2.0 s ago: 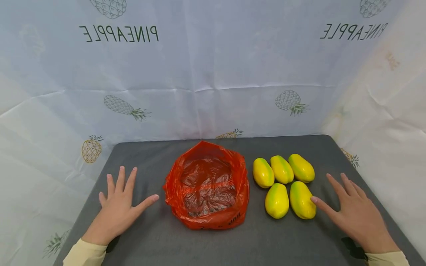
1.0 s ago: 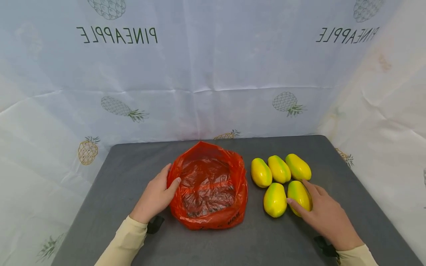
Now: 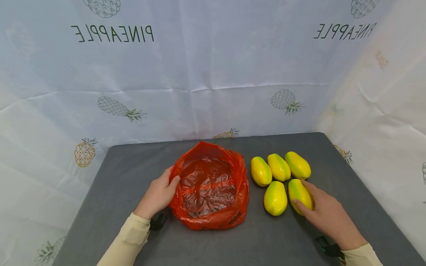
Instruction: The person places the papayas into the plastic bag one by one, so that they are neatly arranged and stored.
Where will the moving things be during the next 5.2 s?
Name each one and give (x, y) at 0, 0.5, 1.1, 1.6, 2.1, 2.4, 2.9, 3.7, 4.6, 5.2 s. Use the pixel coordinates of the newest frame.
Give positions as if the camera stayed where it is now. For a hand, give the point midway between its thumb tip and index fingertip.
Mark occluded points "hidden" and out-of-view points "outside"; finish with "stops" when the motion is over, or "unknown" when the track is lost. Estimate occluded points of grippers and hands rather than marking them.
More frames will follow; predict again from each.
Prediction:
yellow-green papaya: (301, 197) (298, 182) (249, 158) (211, 161) (195, 168) (194, 168) (192, 169) (192, 169) (195, 170) (195, 170)
right hand: (299, 192) (297, 181) (246, 156) (208, 162) (192, 170) (191, 171) (188, 171) (189, 169) (260, 183) (269, 190)

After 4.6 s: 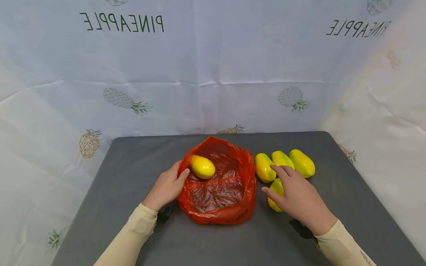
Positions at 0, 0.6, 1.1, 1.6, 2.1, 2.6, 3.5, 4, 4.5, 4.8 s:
yellow-green papaya: (276, 196) (278, 195) (279, 194) (277, 193) (280, 194) (279, 187) (209, 180) (201, 188) stops
right hand: (268, 181) (276, 188) (279, 189) (278, 189) (282, 191) (276, 185) (207, 184) (198, 192) (194, 193) (194, 194)

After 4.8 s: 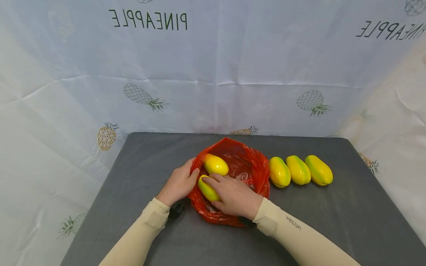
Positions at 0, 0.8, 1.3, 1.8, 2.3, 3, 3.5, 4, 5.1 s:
yellow-green papaya: (319, 170) (319, 170) (319, 170) (319, 170) (320, 170) (320, 170) (322, 168) (322, 162) (251, 148)
right hand: (206, 193) (232, 180) (290, 161) (318, 158) (323, 162) (322, 165) (325, 163) (323, 158) (249, 146)

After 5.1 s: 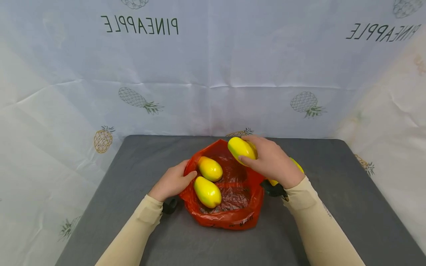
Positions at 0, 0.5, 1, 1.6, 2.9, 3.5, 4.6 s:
yellow-green papaya: (242, 151) (226, 158) (224, 159) (221, 159) (230, 161) stops
left hand: (195, 169) (195, 170) (196, 170) (195, 170) (191, 172) (186, 182) (187, 184)
right hand: (241, 148) (225, 156) (224, 158) (222, 160) (234, 160) (285, 163) (294, 166)

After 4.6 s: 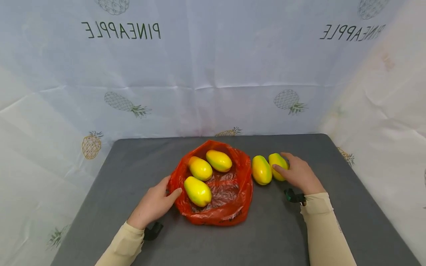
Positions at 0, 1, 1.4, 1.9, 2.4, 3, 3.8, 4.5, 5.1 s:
yellow-green papaya: (279, 166) (279, 162) (269, 153) (222, 173) (220, 192) (219, 197) (220, 199) (224, 196) (224, 196)
right hand: (280, 161) (278, 157) (267, 151) (219, 171) (216, 193) (216, 200) (217, 202) (243, 160) (261, 159)

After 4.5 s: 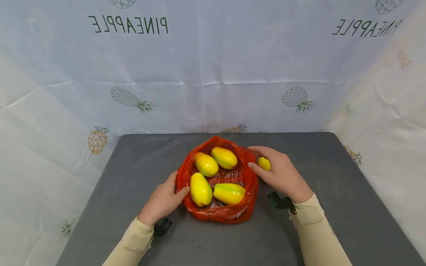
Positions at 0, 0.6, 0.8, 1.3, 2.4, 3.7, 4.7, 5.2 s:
yellow-green papaya: (265, 165) (265, 165) (268, 168) (267, 167) (267, 167) (259, 150) (229, 166) (228, 170)
right hand: (249, 158) (266, 157) (266, 159) (265, 162) (264, 162) (257, 147) (228, 166) (228, 172)

